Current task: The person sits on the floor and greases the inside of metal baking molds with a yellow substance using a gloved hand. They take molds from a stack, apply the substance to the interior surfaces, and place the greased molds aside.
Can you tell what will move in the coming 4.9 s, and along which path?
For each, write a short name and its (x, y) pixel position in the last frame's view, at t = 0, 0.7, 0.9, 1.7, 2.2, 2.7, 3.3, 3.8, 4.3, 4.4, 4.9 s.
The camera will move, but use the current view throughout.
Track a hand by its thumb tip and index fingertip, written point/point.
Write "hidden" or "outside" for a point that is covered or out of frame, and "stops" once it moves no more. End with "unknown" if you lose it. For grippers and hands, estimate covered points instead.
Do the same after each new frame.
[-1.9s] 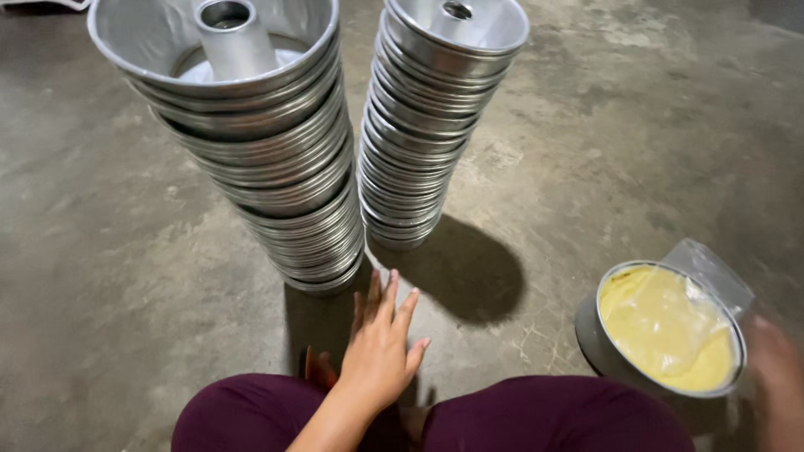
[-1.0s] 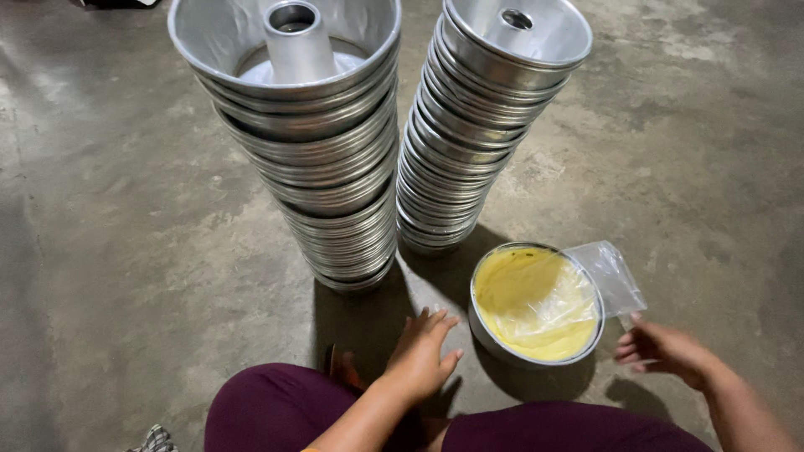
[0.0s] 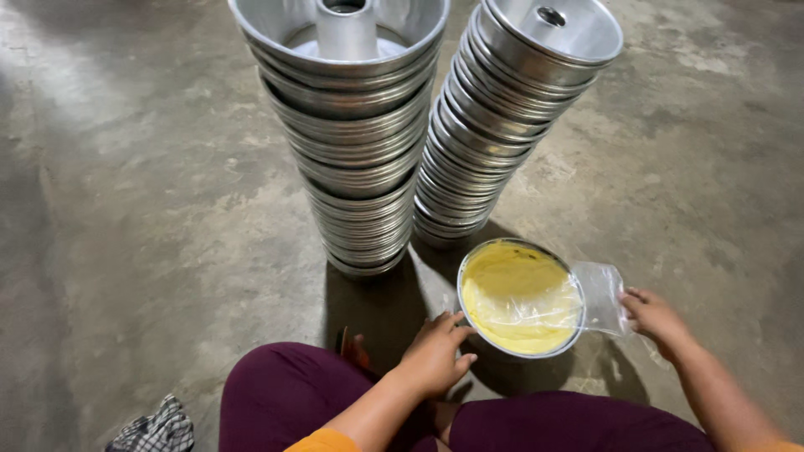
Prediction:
clear plastic bag: (573, 299) (523, 292) (530, 295) (512, 294) (514, 301) (536, 332) (536, 332) (536, 332) (575, 325) (559, 306) (560, 287)
left hand: (472, 360)/(472, 330) (515, 341)/(503, 307) (525, 334)/(519, 311) (398, 336)/(396, 319) (195, 374)/(195, 365) outside/(106, 450) outside outside (528, 380)/(522, 347) (567, 372)/(556, 331) (539, 324)/(522, 300)
right hand: (617, 290)/(622, 284) (544, 317)/(560, 309) (542, 323)/(551, 313) (531, 310)/(537, 303) (505, 328)/(525, 322) (299, 332)/(297, 319) (407, 305)/(411, 297) (565, 297)/(577, 297) (593, 356)/(615, 349) (586, 341)/(596, 334) (567, 321)/(555, 311)

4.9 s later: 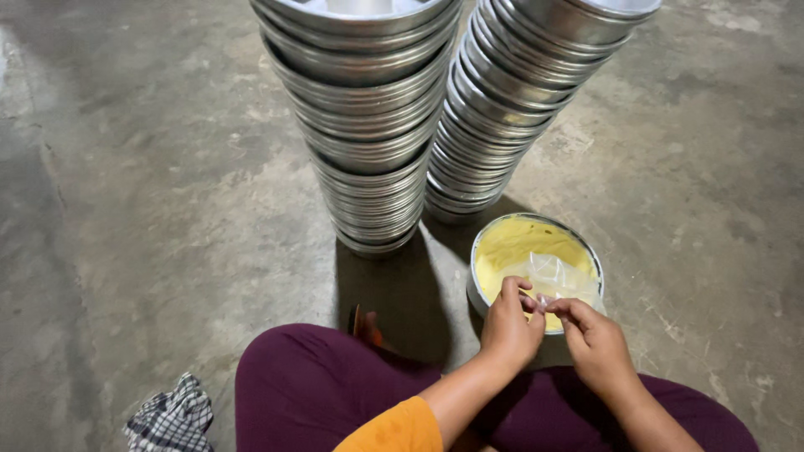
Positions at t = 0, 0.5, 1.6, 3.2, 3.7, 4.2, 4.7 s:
clear plastic bag: (559, 284) (581, 321) (556, 307) (669, 223) (744, 275) (776, 311) outside
metal ring baking mold: (358, 8) hidden hidden outside outside (423, 19) (502, 108)
left hand: (538, 319)/(522, 296) (593, 378)/(589, 372) (495, 338)/(498, 328) outside outside unknown
right hand: (565, 317)/(554, 307) (543, 298)/(535, 269) (525, 259)/(503, 289) (764, 135)/(615, 107) outside/(702, 148) outside/(733, 182) outside

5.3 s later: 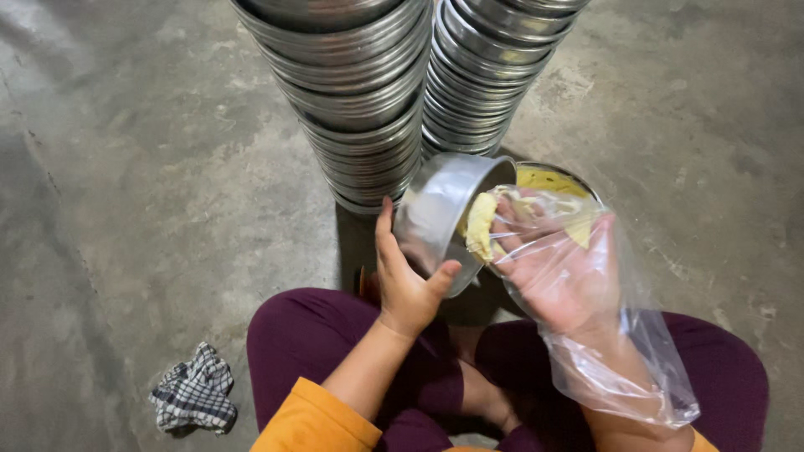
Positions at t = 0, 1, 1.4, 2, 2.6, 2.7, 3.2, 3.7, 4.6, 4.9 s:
clear plastic bag: (584, 295) (556, 274) (543, 333) (611, 272) (678, 342) (656, 367) (661, 332) (591, 310) (609, 280) (538, 354)
metal ring baking mold: (452, 220) (456, 251) (456, 237) (485, 269) (537, 248) (534, 261) (566, 269) (510, 268) (473, 263) (445, 237)
left hand: (466, 262)/(388, 198) (403, 238)/(433, 242) (426, 257)/(436, 249) (434, 234)/(466, 241) (506, 277)/(510, 247) (500, 267)/(517, 253) (516, 334)/(530, 284) (476, 284)/(494, 264) (407, 245)/(454, 236) (405, 250)/(431, 232)
right hand: (617, 212)/(528, 194) (493, 270)/(488, 263) (463, 295)/(448, 287) (544, 226)/(522, 212) (567, 274)/(549, 253) (550, 288)/(534, 265) (555, 262)/(546, 236) (537, 238)/(509, 225) (531, 279)/(516, 266) (473, 355)/(460, 341)

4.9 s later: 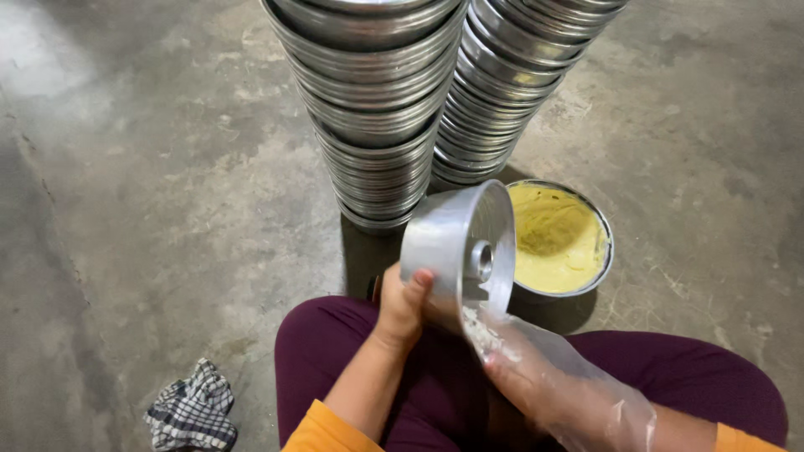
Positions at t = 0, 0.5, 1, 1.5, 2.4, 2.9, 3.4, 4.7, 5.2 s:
clear plastic bag: (559, 383) (667, 299) (612, 336) (574, 340) (616, 331) (600, 341) (652, 334) (768, 281) (770, 292)
metal ring baking mold: (462, 260) (481, 254) (520, 270) (492, 273) (491, 267) (497, 269) (503, 260) (743, 228) (715, 266)
left hand: (424, 273)/(445, 253) (426, 272)/(459, 256) (502, 338)/(490, 281) (468, 283)/(489, 273) (412, 253)/(460, 245) (428, 259)/(467, 255) (451, 275)/(475, 268) (326, 128)/(314, 85) unknown
right hand: (492, 383)/(477, 368) (608, 231)/(589, 219) (552, 282)/(513, 248) (483, 291)/(471, 283) (532, 314)/(517, 308) (518, 315)/(500, 296) (649, 249)/(600, 233) (721, 229)/(735, 241) (725, 246)/(734, 254)

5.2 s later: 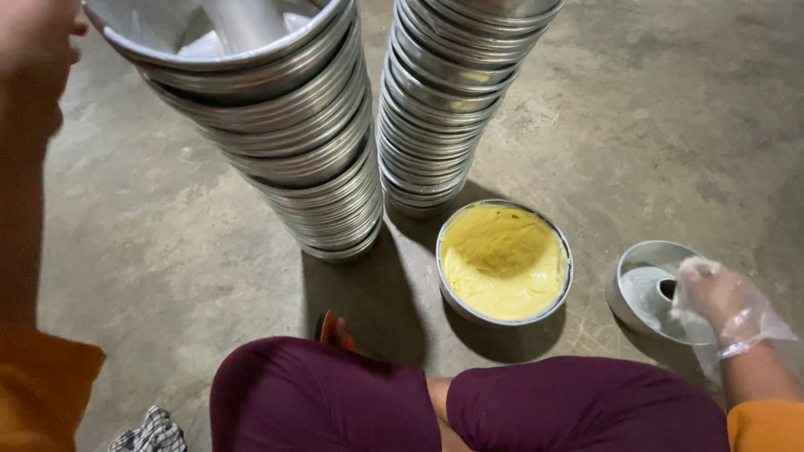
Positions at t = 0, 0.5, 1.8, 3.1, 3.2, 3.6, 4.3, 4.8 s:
clear plastic bag: (729, 310) (669, 255) (606, 270) (487, 384) (504, 345) (492, 411) (483, 379) (482, 387)
metal ring baking mold: (226, 20) (230, 13) (307, 203) (421, 308) (419, 310) (413, 298) (409, 298) (403, 303)
right hand: (682, 265)/(694, 271) (606, 193)/(611, 186) (540, 213)/(530, 213) (419, 353)/(413, 336) (436, 315)/(431, 296) (414, 380)/(405, 358) (412, 367)/(413, 354) (407, 367)/(392, 341)

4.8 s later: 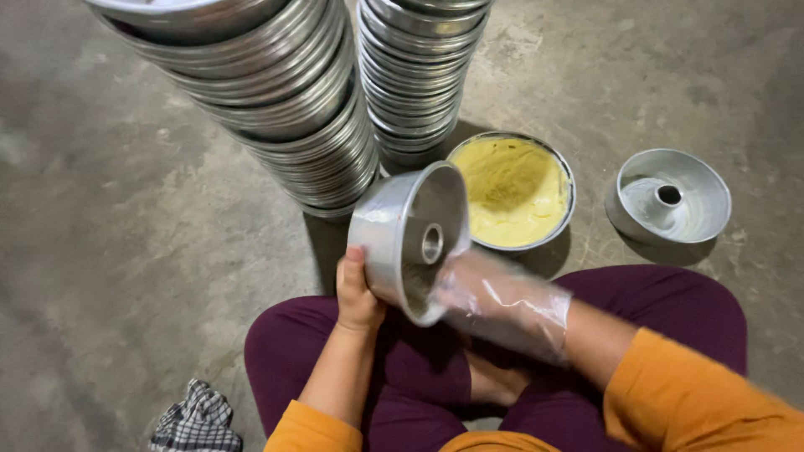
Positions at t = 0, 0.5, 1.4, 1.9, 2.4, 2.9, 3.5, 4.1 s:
clear plastic bag: (502, 304) (512, 307) (509, 293) (525, 283) (550, 253) (503, 320) (501, 300) (510, 248)
metal ring baking mold: (412, 242) (432, 239) (433, 249) (446, 249) (435, 241) (416, 242) (421, 236) (417, 244)
left hand: (353, 242)/(385, 228) (358, 231)/(393, 221) (403, 244)/(431, 241) (382, 237)/(423, 230) (348, 231)/(413, 223) (363, 254)/(391, 219) (336, 233)/(394, 213) (379, 245)/(397, 238)
right hand: (428, 297)/(409, 276) (435, 290)/(423, 281) (421, 270)/(421, 245) (423, 250)/(421, 244) (476, 257)/(465, 240) (441, 323)/(435, 310) (442, 292)/(433, 283) (416, 221)/(406, 219)

